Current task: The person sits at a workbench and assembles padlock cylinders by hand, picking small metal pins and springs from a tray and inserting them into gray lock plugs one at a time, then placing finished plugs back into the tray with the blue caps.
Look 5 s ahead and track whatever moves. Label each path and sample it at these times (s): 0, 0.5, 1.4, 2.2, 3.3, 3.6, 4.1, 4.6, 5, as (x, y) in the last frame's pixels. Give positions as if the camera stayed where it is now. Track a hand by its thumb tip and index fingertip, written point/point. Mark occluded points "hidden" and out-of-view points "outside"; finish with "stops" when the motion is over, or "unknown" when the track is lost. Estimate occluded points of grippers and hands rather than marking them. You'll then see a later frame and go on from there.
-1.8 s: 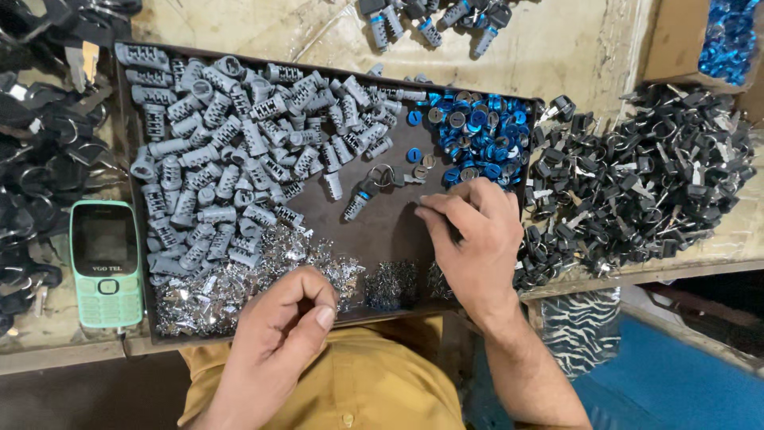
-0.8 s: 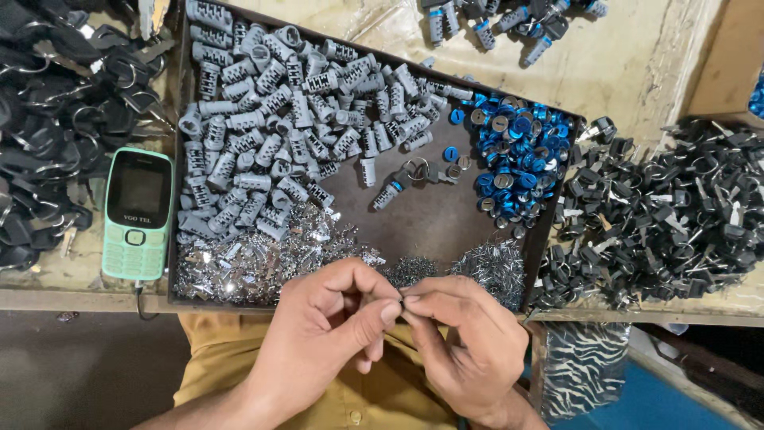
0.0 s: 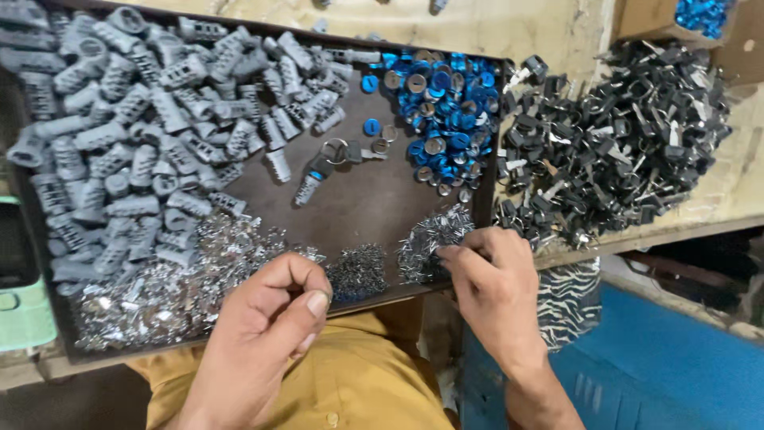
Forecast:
gray lock plug: (278, 166) (278, 166) (278, 166) (277, 145) (339, 315) (342, 307) (311, 290) (323, 300) (333, 308)
blue metal cap: hidden hidden hidden hidden hidden hidden hidden (336, 267) (338, 309)
left hand: (324, 303)/(320, 306) (368, 299)/(367, 310) (354, 311)/(350, 314) (262, 284)/(254, 294) (325, 329)/(299, 330) (314, 310)/(301, 319) (293, 308)/(287, 295) (300, 310)/(292, 301) (322, 327)/(311, 327)
right hand: (451, 262)/(450, 247) (418, 304)/(423, 299) (364, 317)/(378, 308) (247, 168)/(217, 132) (336, 314)/(330, 304) (337, 310)/(343, 298) (314, 321)/(326, 284) (355, 271)/(356, 250) (352, 315)/(343, 292)

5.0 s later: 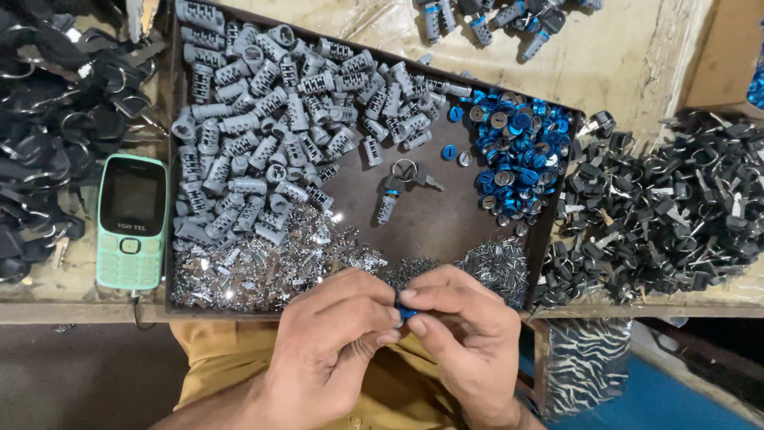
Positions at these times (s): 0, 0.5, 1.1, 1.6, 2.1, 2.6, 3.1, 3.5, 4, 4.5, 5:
black keys on ring with blue-capped plug: (400, 183) (400, 183) (395, 280) (408, 332) (403, 331) (392, 312) (424, 325) (406, 328) (407, 355) (506, 190) hidden
gray lock plug: (396, 313) (371, 293) (344, 271) (352, 301) (361, 334) (348, 319) (374, 336) (362, 323) (377, 367) (476, 167) hidden
blue metal cap: (407, 313) (384, 296) (357, 276) (389, 313) (376, 331) (365, 320) (385, 349) (374, 332) (388, 367) hidden hidden
left hand: (394, 326)/(388, 323) (402, 310)/(409, 296) (350, 288)/(359, 264) (363, 346)/(392, 316) (361, 332)/(368, 311) (353, 316)/(353, 300) (369, 333)/(387, 332) (360, 328)/(375, 318) (388, 379)/(388, 354) (332, 348)/(315, 300) (311, 310)/(309, 300)
right hand: (413, 323)/(410, 299) (383, 331)/(407, 288) (412, 294)/(428, 255) (395, 342)/(402, 296) (403, 314)/(379, 280) (396, 320)/(373, 288) (362, 367)/(388, 324) (417, 344)/(404, 302) (393, 361)/(371, 291) (474, 239)/(500, 180) (388, 253)/(375, 246)

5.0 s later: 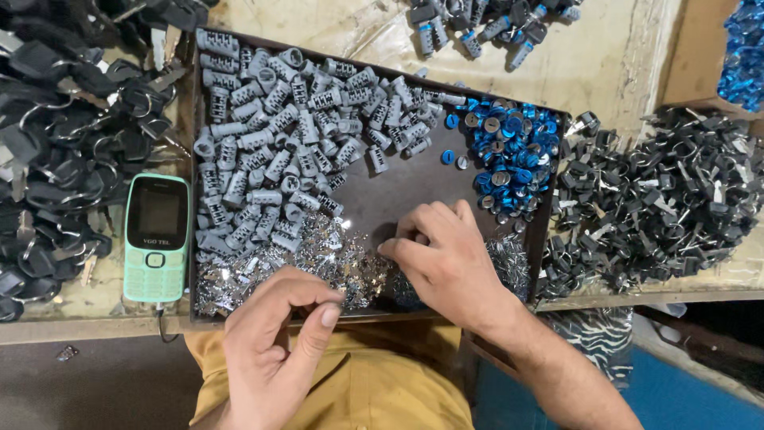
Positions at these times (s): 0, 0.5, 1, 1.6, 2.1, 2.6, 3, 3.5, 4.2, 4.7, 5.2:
left hand: (335, 309)/(333, 299) (402, 340)/(397, 339) (406, 333)/(400, 333) (396, 311)/(388, 315) (415, 315)/(406, 320) (409, 316)/(404, 319) (409, 311)/(404, 314) (398, 316)/(394, 320) (427, 309)/(427, 321) (418, 313)/(417, 319) (422, 315)/(421, 322)
right hand: (400, 254)/(389, 247) (409, 351)/(422, 340) (431, 298)/(442, 277) (438, 268)/(444, 257) (428, 317)/(439, 305) (430, 315)/(430, 303) (459, 294)/(466, 274) (533, 285)/(536, 275) (436, 327)/(450, 320) (426, 325)/(441, 320) (433, 329)/(446, 323)

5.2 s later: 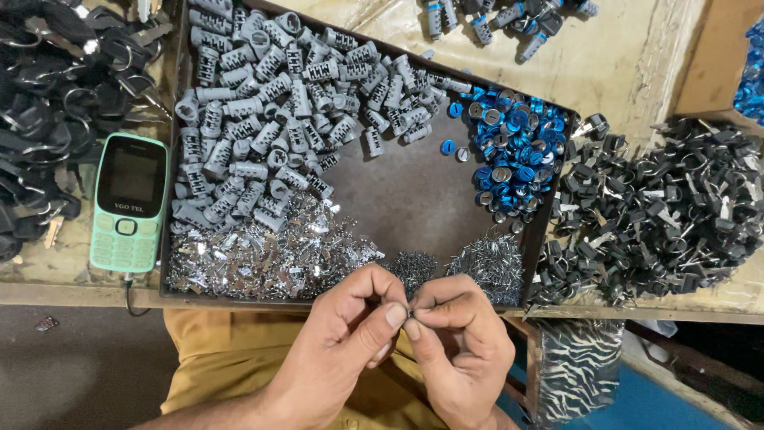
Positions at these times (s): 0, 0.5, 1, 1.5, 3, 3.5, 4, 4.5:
gray lock plug: hidden hidden hidden (357, 256) (391, 307) (390, 300) (387, 316) (397, 295)
left hand: (399, 308)/(398, 316) (401, 312)/(393, 316) (354, 278)/(347, 290) (330, 268)/(323, 279) (369, 299)/(356, 298) (368, 299)/(361, 306) (382, 316)/(360, 317) (378, 318)/(389, 296)
right hand: (411, 324)/(425, 320) (410, 326)/(422, 323) (398, 228)/(418, 207) (361, 267)/(369, 239) (399, 311)/(377, 283) (398, 305)/(390, 276) (398, 317)/(397, 297) (384, 307)/(409, 288)

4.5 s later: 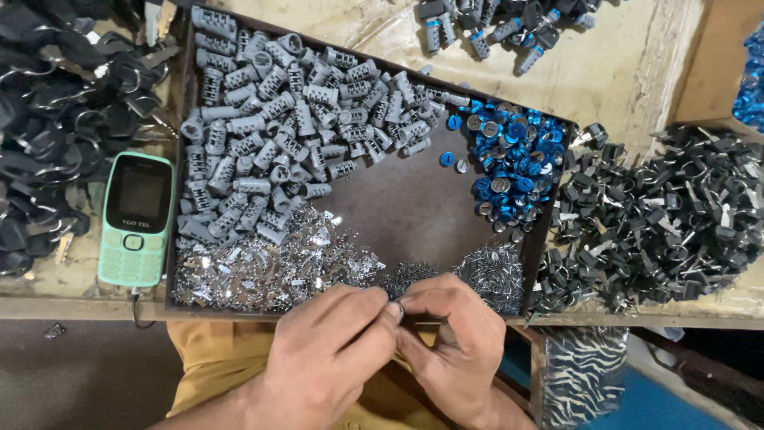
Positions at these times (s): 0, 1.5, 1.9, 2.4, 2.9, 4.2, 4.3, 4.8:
gray lock plug: (398, 309) hidden (366, 296) (369, 294) (364, 295) (403, 184) stops
blue metal cap: (446, 159) hidden (381, 298) (382, 296) (372, 297) (409, 174) stops
pair of black keys on ring: hidden hidden (559, 222) (545, 282) (435, 286) (428, 162) stops
left hand: (379, 333)/(389, 312) (401, 330)/(407, 304) (380, 305)/(386, 288) (383, 300)/(389, 286) (372, 308)/(372, 296) (280, 280)/(269, 262) (267, 285)/(257, 270) (289, 305)/(283, 292)
right hand: (385, 321)/(409, 303) (383, 340)/(408, 313) (565, 233)/(573, 200) (558, 301)/(579, 279) (465, 305)/(459, 293) (405, 206)/(401, 187) (374, 220)/(365, 199) (344, 215)/(344, 206)

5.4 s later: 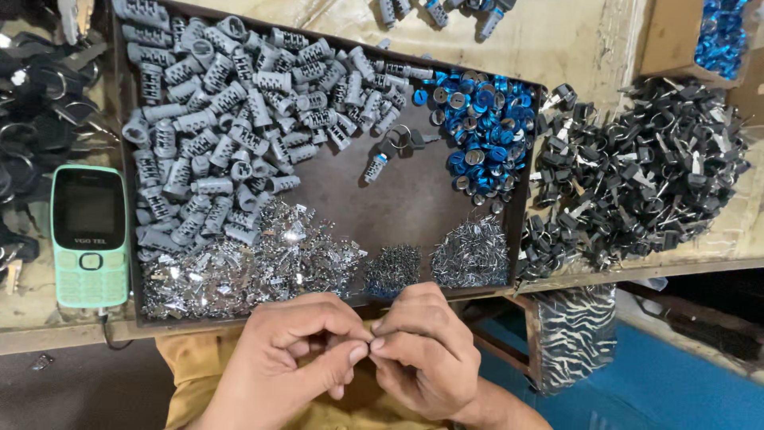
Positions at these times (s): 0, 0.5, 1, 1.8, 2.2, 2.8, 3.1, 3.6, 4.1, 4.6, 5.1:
left hand: (353, 350)/(362, 345) (339, 326)/(327, 321) (346, 326)/(335, 324) (365, 325)/(355, 324) (371, 320)/(363, 321) (329, 311)/(318, 316) (319, 311)/(307, 317) (351, 304)/(339, 309) (389, 308)/(379, 311) (387, 305)/(380, 308) (377, 320)/(374, 319)
right hand: (364, 347)/(381, 338) (416, 266)/(407, 246) (462, 215)/(451, 201) (438, 214)/(453, 200) (399, 302)/(404, 283) (377, 231)/(370, 214) (357, 208)/(334, 195) (371, 297)/(370, 290) (412, 307)/(409, 301) (458, 264)/(467, 236) (514, 260)/(516, 251)

